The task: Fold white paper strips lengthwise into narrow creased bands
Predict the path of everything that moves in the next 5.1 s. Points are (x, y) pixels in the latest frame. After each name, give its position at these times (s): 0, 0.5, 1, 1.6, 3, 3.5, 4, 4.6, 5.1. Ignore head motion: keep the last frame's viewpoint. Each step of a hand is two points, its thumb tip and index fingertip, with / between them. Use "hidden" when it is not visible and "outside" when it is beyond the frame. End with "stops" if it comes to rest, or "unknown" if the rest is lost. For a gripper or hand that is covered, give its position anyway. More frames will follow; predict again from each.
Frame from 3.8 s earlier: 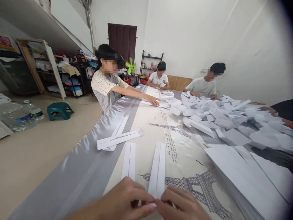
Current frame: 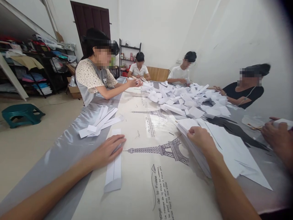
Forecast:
white paper strip: (195, 130) (165, 126) (141, 161) (134, 154) (131, 139) (132, 141) (133, 143) (138, 162) (132, 154)
left hand: (121, 147)/(127, 141) (122, 147)/(127, 141) (130, 144)/(129, 152) (116, 133)/(115, 132) (112, 138)/(113, 139) (113, 142)/(113, 145) (107, 134)/(114, 140) (119, 144)/(124, 137) (117, 139)/(119, 134)
right hand: (190, 134)/(189, 135) (174, 125)/(175, 127) (143, 143)/(144, 144) (144, 156)/(140, 150) (152, 141)/(150, 134) (155, 140)/(153, 139) (166, 144)/(157, 142) (143, 154)/(135, 148) (141, 160)/(133, 153)

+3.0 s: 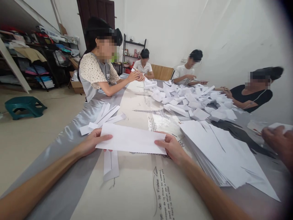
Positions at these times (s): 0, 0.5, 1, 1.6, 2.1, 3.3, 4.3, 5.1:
white paper strip: (133, 139) (134, 141) (135, 143) (139, 164) (133, 155) (143, 162) (145, 163) (145, 170)
left hand: (113, 137)/(114, 138) (115, 141)/(114, 145) (109, 133)/(116, 139) (121, 144)/(125, 137) (118, 138)/(121, 132) (124, 149)/(126, 143) (124, 150)/(130, 146) (126, 151)/(132, 144)
right hand: (155, 142)/(153, 134) (158, 142)/(156, 140) (169, 146)/(160, 144) (145, 156)/(137, 149) (143, 161)/(134, 154) (151, 164)/(141, 162) (152, 161)/(152, 170) (145, 162)/(136, 159)

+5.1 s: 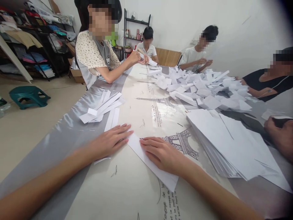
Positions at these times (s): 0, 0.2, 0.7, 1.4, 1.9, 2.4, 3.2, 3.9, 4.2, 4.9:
white paper strip: (147, 159) (148, 158) (147, 157) (146, 155) (146, 155) (146, 155) (142, 147) (147, 149) (150, 158) (155, 160)
left hand: (128, 140)/(134, 133) (128, 140)/(131, 128) (127, 139)/(131, 127) (125, 136)/(131, 129) (125, 137)/(132, 132) (126, 137)/(133, 132) (133, 153)/(134, 143) (138, 160)/(135, 167) (136, 156)/(145, 146) (136, 155)/(141, 140)
right hand: (147, 152)/(138, 148) (148, 152)/(139, 148) (150, 155)/(144, 156) (153, 153)/(142, 148) (166, 162)/(157, 165) (176, 173)/(171, 181) (155, 153)/(154, 153) (158, 138)/(155, 140) (157, 143)/(149, 143) (150, 142)/(141, 134)

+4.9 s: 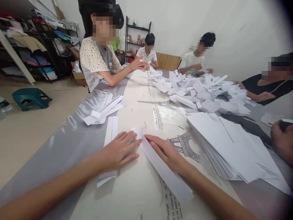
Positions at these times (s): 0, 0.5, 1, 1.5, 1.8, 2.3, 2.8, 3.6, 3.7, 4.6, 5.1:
white paper strip: (157, 162) (157, 165) (156, 165) (157, 166) (157, 167) (157, 167) (157, 168) (152, 158) (147, 156) (144, 147) (141, 144)
left hand: (138, 156)/(143, 142) (136, 152)/(140, 141) (135, 147)/(140, 136) (135, 147)/(140, 137) (134, 147)/(139, 138) (135, 147)/(140, 138) (136, 149)/(140, 138) (134, 144)/(135, 137) (132, 141)/(131, 135) (133, 140)/(125, 134) (132, 140)/(127, 135)
right hand: (152, 144)/(143, 136) (146, 155)/(138, 140) (146, 155)/(139, 141) (146, 156)/(138, 143) (147, 158)/(138, 144) (147, 157)/(137, 144) (147, 157)/(137, 145) (151, 154)/(143, 146) (153, 155)/(147, 151) (155, 174)/(154, 166) (149, 160)/(138, 151)

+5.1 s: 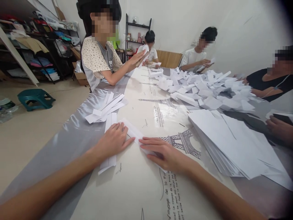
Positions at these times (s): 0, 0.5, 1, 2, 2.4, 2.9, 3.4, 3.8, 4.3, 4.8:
right hand: (149, 156)/(139, 148) (149, 157)/(137, 150) (149, 157)/(137, 150) (148, 156)/(137, 152) (152, 167)/(141, 156) (157, 174)/(144, 158) (163, 175)/(149, 163) (164, 174)/(152, 167) (163, 171)/(150, 169) (159, 170)/(150, 169)

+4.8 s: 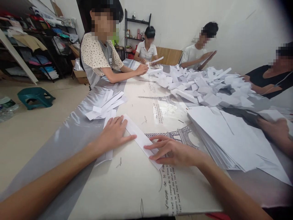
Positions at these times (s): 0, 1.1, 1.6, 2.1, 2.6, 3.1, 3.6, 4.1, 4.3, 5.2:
white paper strip: (142, 141) (141, 140) (141, 140) (142, 139) (144, 142) (146, 159) (144, 160) (144, 158) (144, 158) (153, 152)
left hand: (136, 136)/(127, 125) (135, 136)/(127, 124) (137, 133)/(128, 123) (137, 133)/(128, 123) (137, 134)/(128, 123) (142, 144)/(138, 123) (142, 148)/(139, 121) (142, 147)/(140, 122) (141, 147)/(140, 122) (134, 135)/(137, 126)
right hand: (158, 163)/(149, 163) (148, 152)/(137, 144) (148, 152)/(139, 150) (154, 159)/(144, 157) (168, 177)/(155, 173) (146, 138)/(138, 135) (150, 144)/(140, 148) (157, 175)/(155, 186) (160, 179)/(152, 190) (152, 148)/(160, 148)

